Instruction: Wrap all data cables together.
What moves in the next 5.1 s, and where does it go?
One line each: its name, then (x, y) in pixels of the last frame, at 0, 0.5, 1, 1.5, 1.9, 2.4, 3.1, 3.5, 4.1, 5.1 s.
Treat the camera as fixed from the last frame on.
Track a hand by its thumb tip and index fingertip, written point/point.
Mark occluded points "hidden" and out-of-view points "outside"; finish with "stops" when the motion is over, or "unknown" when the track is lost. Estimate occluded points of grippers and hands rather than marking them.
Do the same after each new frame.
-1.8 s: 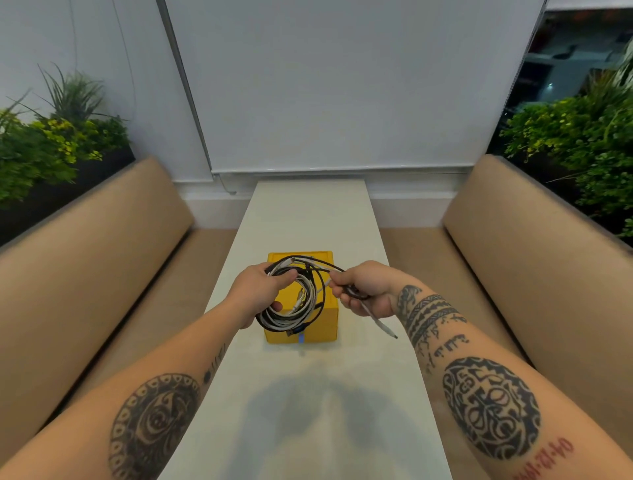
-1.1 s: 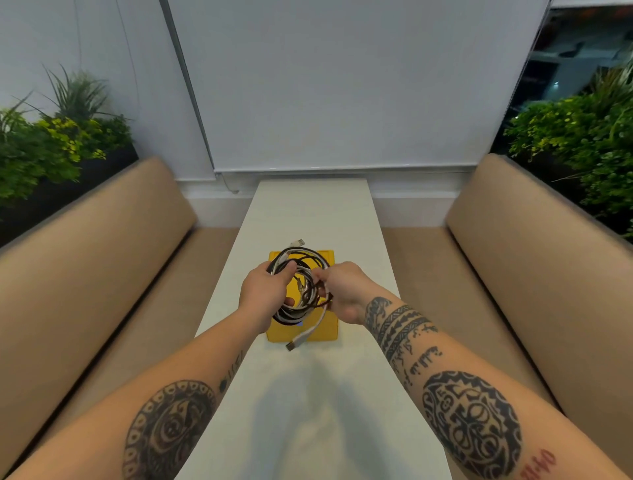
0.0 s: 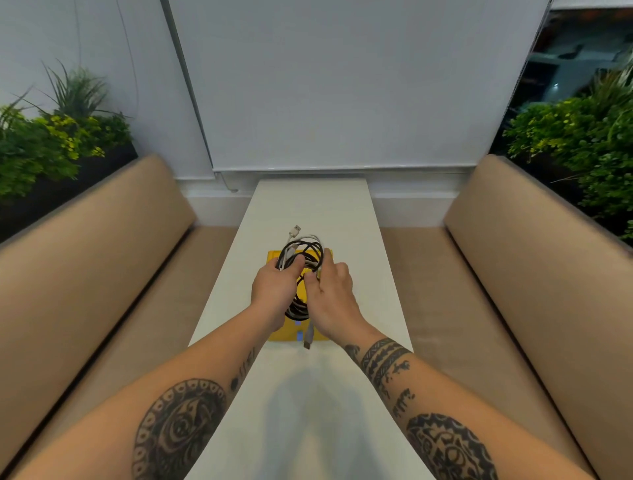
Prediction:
coiled bundle of black and white data cables: (300, 279) (298, 278) (299, 281) (303, 291) (301, 298) (300, 292) (290, 285) (300, 291) (302, 273) (283, 286)
left hand: (299, 254)/(299, 259) (299, 250)/(297, 260) (299, 253)/(299, 259) (306, 267)/(305, 276) (309, 271)/(306, 282) (305, 264)/(304, 274) (289, 257)/(287, 271) (308, 266)/(305, 278) (291, 245)/(300, 261) (278, 261)/(281, 264)
right hand: (309, 269)/(323, 250) (297, 295)/(302, 265) (293, 284)/(325, 247) (304, 297)/(321, 288) (309, 272)/(329, 280) (332, 266)/(328, 276) (310, 281)/(316, 287) (304, 282)/(317, 301) (308, 322)/(308, 306) (327, 349)/(335, 353)

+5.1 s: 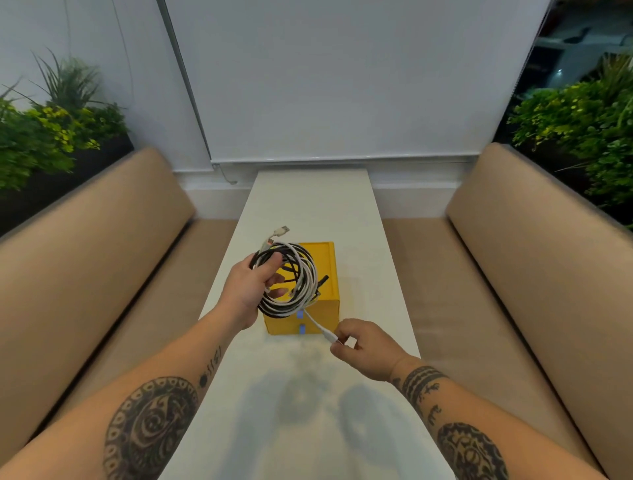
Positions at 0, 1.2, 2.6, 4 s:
coiled bundle of black and white data cables: (285, 280) (301, 308) (313, 289) (305, 333)
left hand: (279, 254)/(282, 258) (302, 285)/(303, 290) (311, 261)/(311, 265) (309, 306)/(303, 310)
right hand: (330, 343)/(338, 347) (346, 282)/(329, 294) (364, 269)/(309, 281) (306, 322)/(306, 316)

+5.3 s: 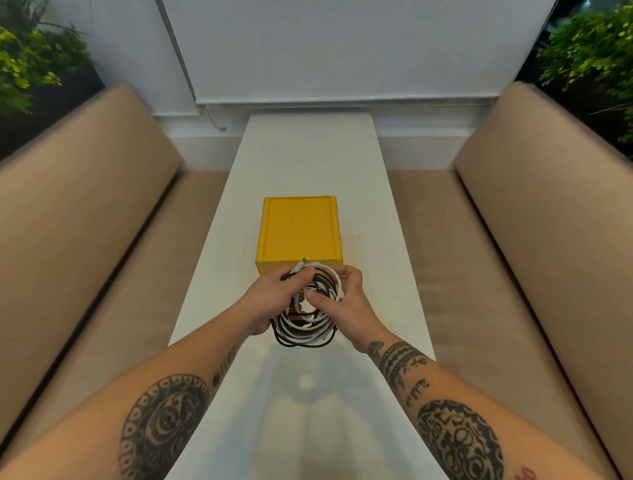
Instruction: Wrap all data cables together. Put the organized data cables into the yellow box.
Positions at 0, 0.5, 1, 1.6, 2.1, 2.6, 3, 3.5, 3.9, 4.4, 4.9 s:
coiled bundle of black and white data cables: (307, 307) (304, 311) (306, 315) (306, 347) (301, 353) stops
yellow drawer box with blue handles: (300, 240) (300, 240) (300, 240) (300, 240) (300, 240) (300, 240) (301, 240) (299, 238) (298, 240) (298, 253) (297, 256)
left hand: (312, 264)/(316, 271) (316, 267)/(313, 277) (319, 272)/(316, 280) (295, 307)/(301, 317) (288, 318)/(285, 310) (279, 314)/(286, 303) (293, 246)/(292, 232) (296, 251)/(296, 237) (296, 255)/(296, 238) (293, 256)/(297, 238) (290, 250)/(290, 235)
right hand: (306, 293)/(331, 267) (303, 291)/(306, 276) (312, 286)/(310, 282) (308, 319)/(308, 320) (305, 329)/(328, 319) (315, 317)/(321, 310) (302, 270)/(297, 291) (298, 272)/(295, 279) (298, 287)/(295, 291) (298, 324)/(291, 331) (306, 327)/(298, 339)

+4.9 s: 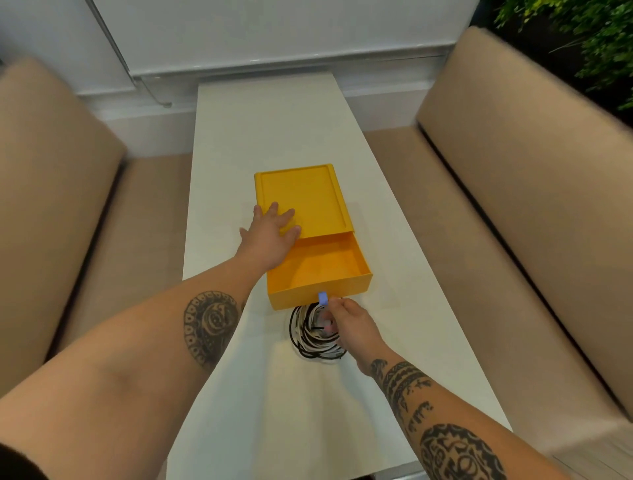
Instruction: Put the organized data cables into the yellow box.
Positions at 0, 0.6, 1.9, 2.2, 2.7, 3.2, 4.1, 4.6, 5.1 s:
coiled bundle of black and white data cables: (315, 333) (320, 331) (409, 328) (436, 262) (326, 255) (315, 266) (307, 266) (302, 267) (299, 267)
left hand: (298, 225)/(291, 209) (299, 304)/(298, 325) (393, 306)/(393, 308) (417, 238)/(412, 244) (303, 234)/(308, 252) (270, 234)/(272, 245) (275, 234)/(274, 220) stops
right hand: (331, 302)/(324, 315) (331, 311)/(342, 316) (427, 319)/(423, 326) (453, 255)/(449, 258) (340, 243)/(340, 251) (331, 246)/(333, 243) (317, 250)/(330, 255) (317, 262)/(318, 266) (301, 244)/(302, 247)

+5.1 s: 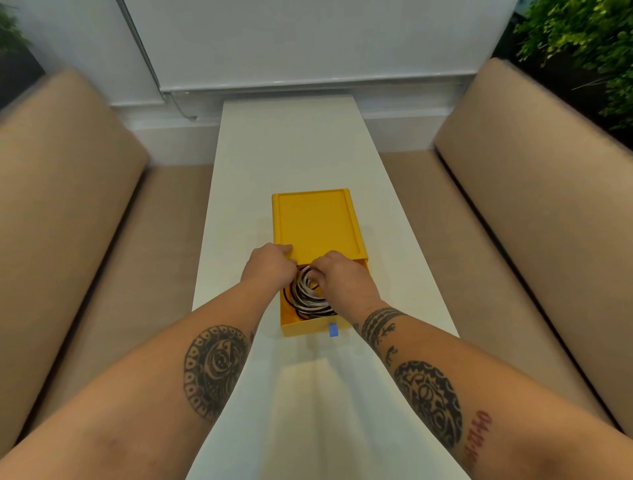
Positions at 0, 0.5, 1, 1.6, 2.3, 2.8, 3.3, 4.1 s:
coiled bundle of black and white data cables: (311, 292) (311, 290) (310, 291) (315, 288) (322, 289) (328, 265) stops
yellow drawer box with blue handles: (320, 251) (320, 250) (320, 250) (321, 251) (321, 251) (317, 249) (316, 242) (313, 234)
left hand: (292, 257)/(289, 242) (291, 258)/(288, 242) (291, 257)/(287, 241) (291, 256)/(286, 241) (285, 251)/(285, 253) (280, 253)/(277, 245) (285, 231)/(264, 219) (280, 236)/(271, 234)
right hand: (314, 270)/(315, 272) (322, 266)/(324, 271) (324, 283)/(323, 287) (338, 279)/(334, 284) (322, 313)/(330, 305) (323, 310)/(344, 244) (332, 309)/(339, 241) (327, 282)/(336, 247)

